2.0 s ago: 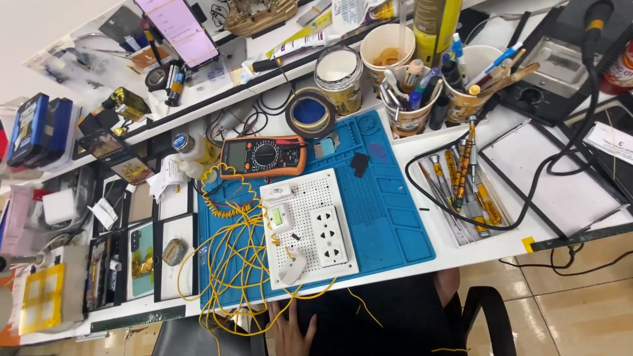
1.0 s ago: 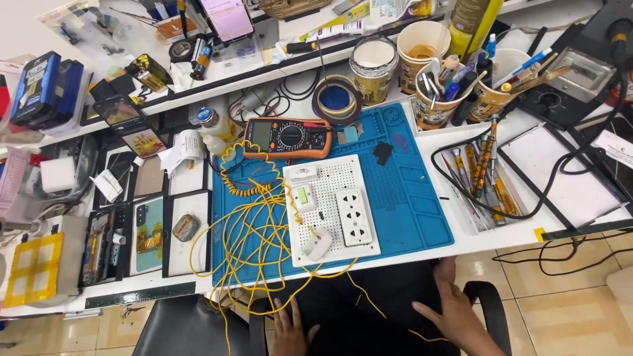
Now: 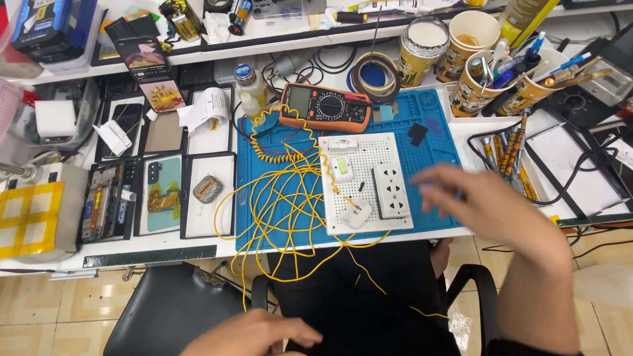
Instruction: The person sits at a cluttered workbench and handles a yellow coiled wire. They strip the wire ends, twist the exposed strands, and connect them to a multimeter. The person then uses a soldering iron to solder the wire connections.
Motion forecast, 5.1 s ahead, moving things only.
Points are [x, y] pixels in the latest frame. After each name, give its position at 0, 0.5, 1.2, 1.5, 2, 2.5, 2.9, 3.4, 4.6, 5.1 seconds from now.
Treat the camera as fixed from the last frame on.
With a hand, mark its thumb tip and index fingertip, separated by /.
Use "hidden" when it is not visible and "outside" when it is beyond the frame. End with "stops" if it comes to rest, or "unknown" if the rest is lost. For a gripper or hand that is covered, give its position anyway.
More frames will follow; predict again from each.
yellow coiled wire: [269, 144] [269, 144] [269, 144] [269, 144] [269, 144] [269, 144] [269, 144] [301, 127] [288, 108] [366, 97]
left hand: [311, 354]/[317, 337] [346, 101]/[348, 93] [340, 107]/[339, 104] [299, 85]/[298, 85] [217, 104]/[217, 108] [305, 125]/[303, 123] [330, 108]/[330, 101] [284, 90]/[285, 74] [315, 109]/[308, 105] [316, 143]/[304, 146]
right hand: [425, 194]/[410, 186] [380, 105]/[375, 96] [348, 134]/[344, 128] [344, 133]/[340, 123] [341, 144]/[339, 135] [341, 140]/[339, 134] [353, 127]/[351, 123] [363, 191]/[347, 175] [339, 148]/[334, 125] [466, 56]/[446, 64]

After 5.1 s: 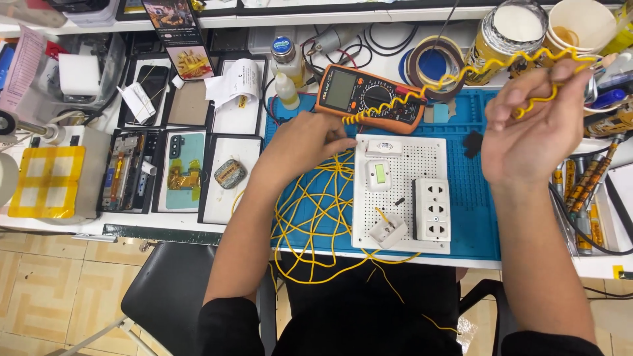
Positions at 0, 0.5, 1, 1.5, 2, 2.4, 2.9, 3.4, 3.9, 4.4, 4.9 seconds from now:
yellow coiled wire: [420, 93] [404, 78] [338, 26] [380, 72] [402, 121] [399, 130] [389, 137] [402, 139] [403, 126] [389, 126] [391, 126]
left hand: [356, 146]/[341, 147] [343, 120]/[331, 122] [291, 59]/[299, 93] [341, 102]/[357, 128] [404, 122]/[412, 88] [407, 132]/[411, 112] [408, 137]/[412, 129] [396, 136]/[394, 141] [394, 137]/[396, 130] [390, 140]/[388, 111] [389, 134]/[396, 114]
right hand: [580, 74]/[548, 79] [543, 87]/[516, 94] [459, 97]/[446, 92] [505, 122]/[497, 73] [407, 126]/[407, 131] [419, 130]/[405, 136] [415, 133]/[397, 146] [410, 135]/[404, 126] [420, 117]/[412, 126] [409, 125]/[407, 129] [409, 116]/[401, 130]

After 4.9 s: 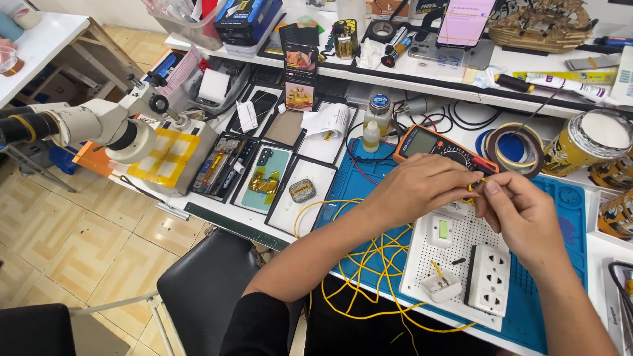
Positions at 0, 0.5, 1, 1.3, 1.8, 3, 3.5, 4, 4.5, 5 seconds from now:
yellow coiled wire: [475, 186] [478, 193] [483, 196] [482, 196] [476, 187] [470, 194] [470, 192] [458, 195] [467, 196] [453, 195]
left hand: [468, 194]/[478, 178] [470, 194]/[483, 181] [471, 193]/[480, 186] [471, 193]/[478, 185] [470, 189]/[482, 158] [477, 189]/[478, 167] [474, 192]/[474, 159] [473, 189]/[466, 154] [474, 192]/[472, 163] [469, 186]/[458, 159]
right hand: [488, 183]/[478, 194] [482, 188]/[478, 179] [487, 199]/[486, 195] [486, 199]/[485, 196] [485, 193]/[484, 191] [478, 195]/[474, 188] [479, 196]/[476, 192] [472, 198]/[471, 195] [479, 192]/[470, 188] [478, 192]/[472, 191]

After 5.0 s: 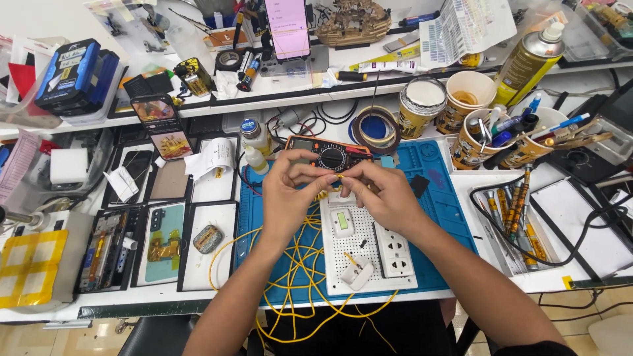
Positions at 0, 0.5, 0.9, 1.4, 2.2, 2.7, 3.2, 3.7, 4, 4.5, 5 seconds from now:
yellow coiled wire: [326, 191] [333, 183] [330, 190] [331, 194] [339, 197] [334, 188] [339, 193] [325, 199] [326, 187] [336, 186] [329, 197]
left hand: [335, 178]/[318, 158] [335, 181]/[335, 170] [339, 193]/[325, 167] [342, 198]/[327, 169] [347, 203]/[340, 176] [340, 193]/[324, 166] [348, 197]/[349, 190] [335, 181]/[333, 184] [327, 173]/[329, 181] [337, 185]/[334, 177] [333, 188]/[325, 190]
right hand: [344, 180]/[339, 182] [346, 178]/[338, 186] [346, 194]/[341, 207] [352, 195]/[350, 213] [350, 198]/[364, 212] [347, 196]/[356, 214] [343, 192]/[340, 210] [339, 198]/[335, 203] [339, 188]/[331, 198] [355, 176]/[344, 188] [344, 187]/[333, 189]

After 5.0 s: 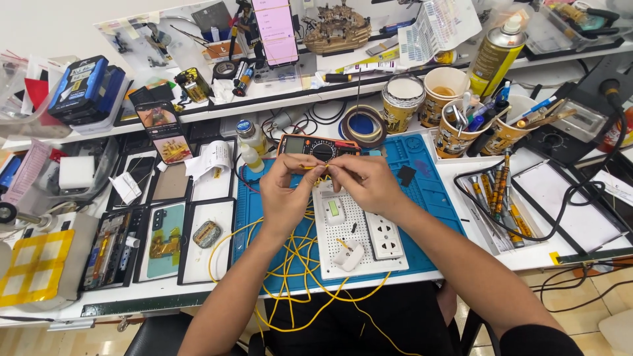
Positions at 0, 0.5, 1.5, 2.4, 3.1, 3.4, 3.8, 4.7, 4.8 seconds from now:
left hand: [321, 165]/[314, 167] [325, 164]/[324, 159] [323, 161]/[327, 157] [321, 162]/[325, 153] [317, 163]/[322, 158] [318, 163]/[323, 153] [315, 161]/[320, 153] [331, 171]/[326, 167] [331, 169]/[328, 166]
right hand: [332, 166]/[322, 168] [333, 161]/[324, 175] [331, 162]/[323, 175] [325, 168]/[327, 190] [330, 169]/[320, 172] [334, 166]/[323, 172] [331, 166]/[322, 173] [334, 164]/[327, 171] [333, 166]/[327, 173]

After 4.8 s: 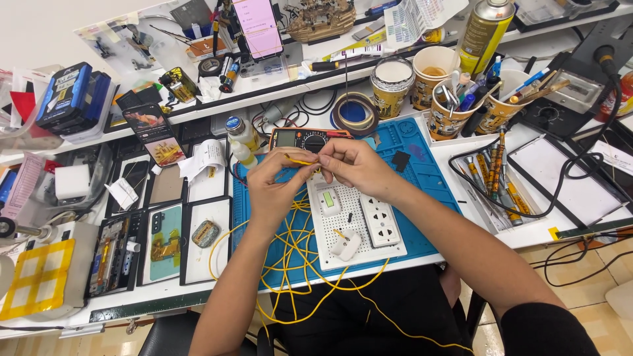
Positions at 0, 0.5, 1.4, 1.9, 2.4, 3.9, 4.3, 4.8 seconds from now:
left hand: [317, 162]/[313, 158] [304, 154]/[301, 151] [294, 146]/[297, 145] [288, 147]/[296, 146] [309, 159]/[306, 150] [311, 157]/[305, 152] [302, 159]/[299, 150] [313, 161]/[312, 156]
right hand: [320, 158]/[315, 166] [314, 166]/[309, 169] [314, 162]/[309, 169] [316, 162]/[307, 165] [316, 164]/[307, 168] [324, 150]/[312, 151] [321, 155]/[311, 159] [320, 164]/[313, 181]

